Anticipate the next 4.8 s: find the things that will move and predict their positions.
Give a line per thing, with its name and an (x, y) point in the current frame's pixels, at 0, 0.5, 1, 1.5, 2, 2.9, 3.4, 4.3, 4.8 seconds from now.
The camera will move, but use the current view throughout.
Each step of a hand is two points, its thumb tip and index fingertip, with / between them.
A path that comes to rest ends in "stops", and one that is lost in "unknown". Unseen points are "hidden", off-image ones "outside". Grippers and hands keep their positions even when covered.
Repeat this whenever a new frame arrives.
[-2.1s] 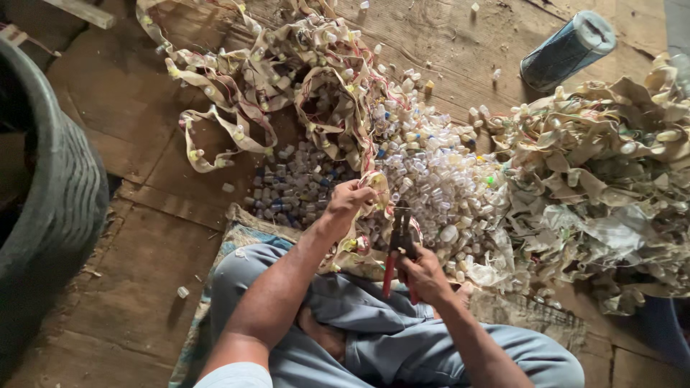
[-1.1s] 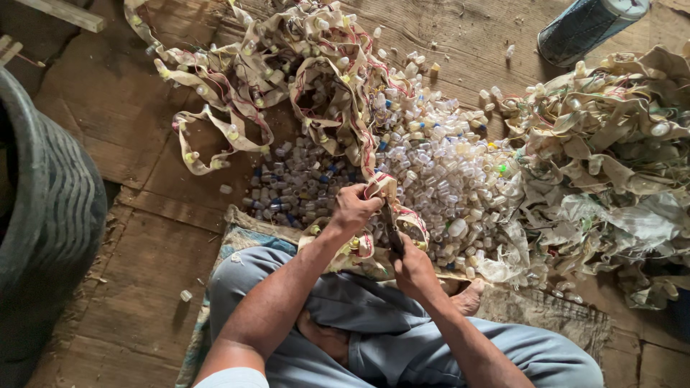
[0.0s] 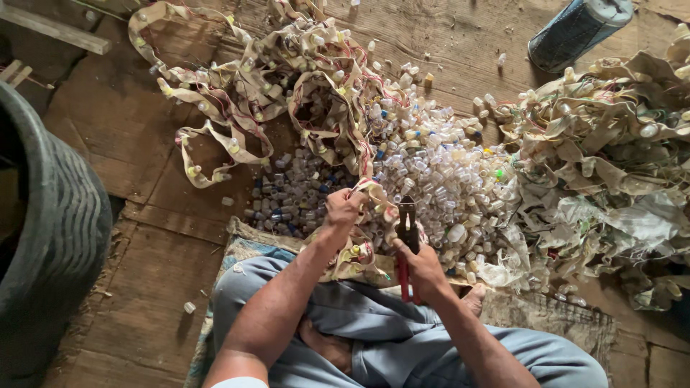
red-handled wire cutters: (408, 244) (411, 250) (407, 233) (412, 233) (390, 181) (406, 256) (410, 243) (398, 250) (395, 237)
beige strap with wires and light sockets: (371, 197) (371, 198) (372, 203) (377, 213) (369, 182) (364, 197) (368, 206) (367, 196) (368, 193)
left hand: (364, 197)/(363, 205) (359, 198)/(360, 195) (363, 190)/(362, 208) (372, 216)/(372, 221) (368, 195)/(370, 203) (364, 194)/(371, 199) (365, 193)/(365, 201) (359, 189)/(360, 192) (361, 188)/(363, 193)
right hand: (396, 243)/(393, 255) (407, 248)/(402, 255) (404, 268)/(388, 248) (409, 259)/(405, 242) (396, 200)/(378, 174) (400, 275)/(397, 272) (396, 269)/(396, 268) (402, 274)/(399, 264) (401, 256)/(398, 246)

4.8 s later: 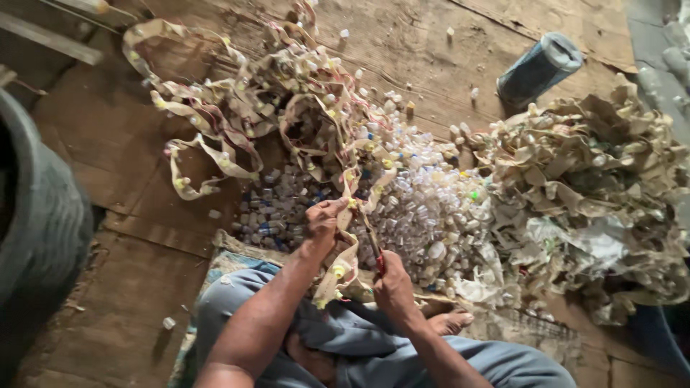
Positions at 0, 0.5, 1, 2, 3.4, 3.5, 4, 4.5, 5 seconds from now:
red-handled wire cutters: (376, 249) (379, 252) (377, 252) (375, 254) (395, 204) (394, 201) (390, 223) (392, 215) (382, 251)
beige strap with wires and light sockets: (350, 206) (355, 208) (357, 210) (354, 211) (363, 224) (363, 223) (356, 222) (358, 229) (343, 212)
left hand: (344, 200)/(346, 205) (351, 204)/(350, 209) (352, 205)/(351, 203) (350, 207)/(357, 202) (350, 233)/(363, 230) (354, 234)/(358, 234) (363, 223)/(361, 217) (364, 237)/(361, 241) (348, 216)/(349, 216)
right hand: (382, 268)/(379, 258) (387, 274)/(383, 261) (385, 271)/(383, 259) (369, 265)/(368, 278) (378, 212)/(385, 208) (377, 213)/(385, 209) (369, 234)/(377, 232) (370, 232)/(379, 227) (378, 264)/(378, 258)

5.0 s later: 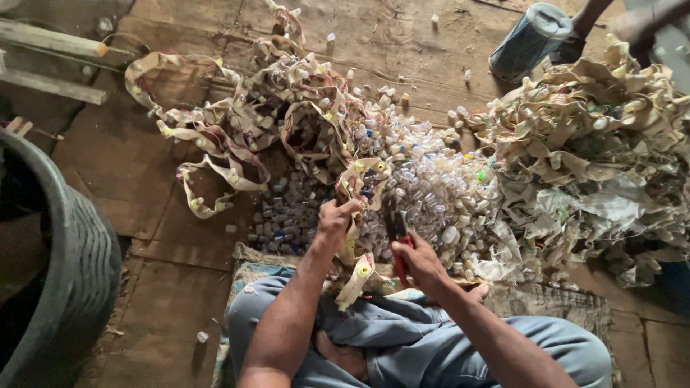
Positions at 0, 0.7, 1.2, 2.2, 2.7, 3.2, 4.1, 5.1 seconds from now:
red-handled wire cutters: (397, 234) (402, 245) (394, 249) (394, 246) (390, 251) (389, 251) (393, 248) (404, 196)
beige strap with wires and light sockets: (353, 202) (353, 201) (357, 201) (362, 198) (362, 198) (362, 200) (356, 195) (377, 207)
left hand: (358, 205)/(359, 204) (357, 202)/(357, 201) (363, 205)/(362, 206) (364, 211)/(364, 207) (366, 215)/(366, 207) (365, 216)/(364, 210) (349, 203)/(327, 189) (378, 210)/(379, 202)
right hand: (394, 246)/(394, 241) (400, 268)/(398, 256) (403, 271)/(396, 258) (409, 267)/(410, 259) (402, 273)/(402, 266) (391, 273)/(394, 258) (390, 261)/(390, 264) (390, 211)/(396, 202)

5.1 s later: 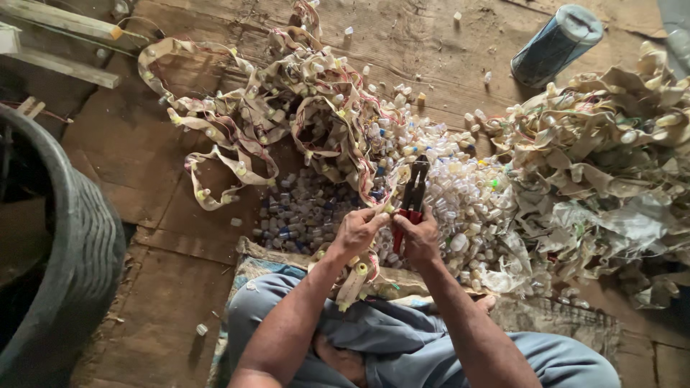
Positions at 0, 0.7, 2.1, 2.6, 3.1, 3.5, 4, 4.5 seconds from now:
red-handled wire cutters: (412, 203) (412, 204) (397, 251) (406, 253) (418, 242) (418, 199) (388, 207) (398, 217)
beige strap with wires and light sockets: (383, 211) (382, 208) (382, 202) (374, 206) (371, 201) (380, 211) (368, 225) (375, 235)
left hand: (383, 215)/(386, 206) (381, 210)/(376, 201) (381, 208)/(375, 198) (367, 203)/(367, 196) (362, 203)/(369, 199) (367, 213)/(376, 207) (366, 209)/(372, 216) (366, 237)/(374, 234)
right hand: (396, 217)/(403, 208) (397, 218)/(404, 205) (394, 266)/(392, 250) (397, 259)/(399, 273) (410, 246)/(404, 250) (399, 205)/(405, 201) (381, 229)/(383, 209) (398, 243)/(393, 210)

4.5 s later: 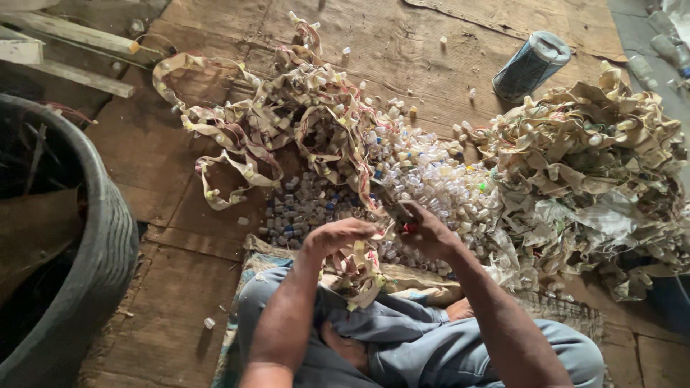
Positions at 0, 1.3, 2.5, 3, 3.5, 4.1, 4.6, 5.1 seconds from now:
red-handled wire cutters: (400, 213) (409, 269) (391, 253) (391, 254) (391, 252) (392, 254) (396, 253) (400, 251)
beige strap with wires and light sockets: (379, 231) (372, 208) (371, 204) (371, 202) (370, 202) (371, 204) stops
left hand: (371, 231)/(378, 231) (373, 209)/(367, 210) (371, 207)/(365, 206) (371, 205)/(366, 204) (370, 207)/(363, 204) (370, 215)/(365, 210) (373, 218)/(368, 211) (365, 212)/(365, 210)
right hand: (401, 237)/(395, 207) (400, 268)/(401, 265) (394, 279)/(384, 267) (391, 279)/(384, 267) (391, 277)/(383, 268) (396, 279)/(394, 274) (397, 272)/(400, 258) (391, 255)/(396, 270)

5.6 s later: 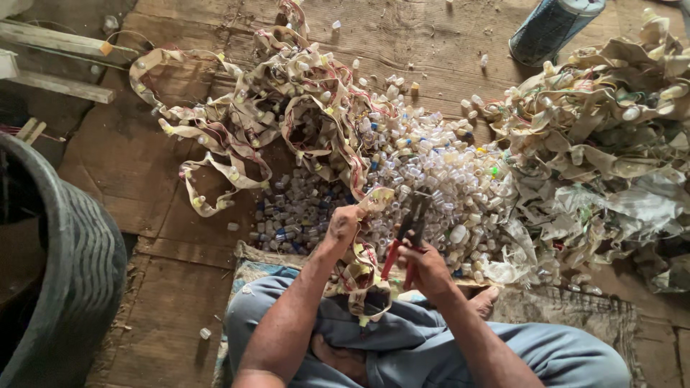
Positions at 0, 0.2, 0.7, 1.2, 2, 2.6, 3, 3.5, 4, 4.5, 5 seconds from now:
red-handled wire cutters: (409, 237) (415, 221) (402, 198) (364, 221) (378, 230) (386, 234) (392, 237) (377, 277) (376, 276) (380, 282) (380, 274)
beige strap with wires and light sockets: (368, 207) (370, 207) (371, 220) (356, 247) (342, 224) (349, 223) (338, 219) (340, 222) (344, 224) stops
left hand: (356, 208)/(370, 213) (358, 214)/(371, 218) (367, 241)/(364, 240) (363, 246)/(367, 238) (367, 262)/(360, 236) (362, 243)/(363, 236) (344, 234)/(347, 227) (339, 226)/(338, 222) (347, 236)/(345, 227) (339, 248)/(348, 234) (343, 238)/(347, 229)
right hand: (401, 247)/(396, 239) (408, 238)/(402, 221) (385, 220)/(387, 217) (363, 256)/(358, 249) (365, 256)/(368, 251) (360, 253)/(362, 247) (376, 248)/(372, 236) (375, 307)/(375, 298) (375, 307)/(374, 296) (386, 314)/(384, 307) (382, 294)/(386, 298)

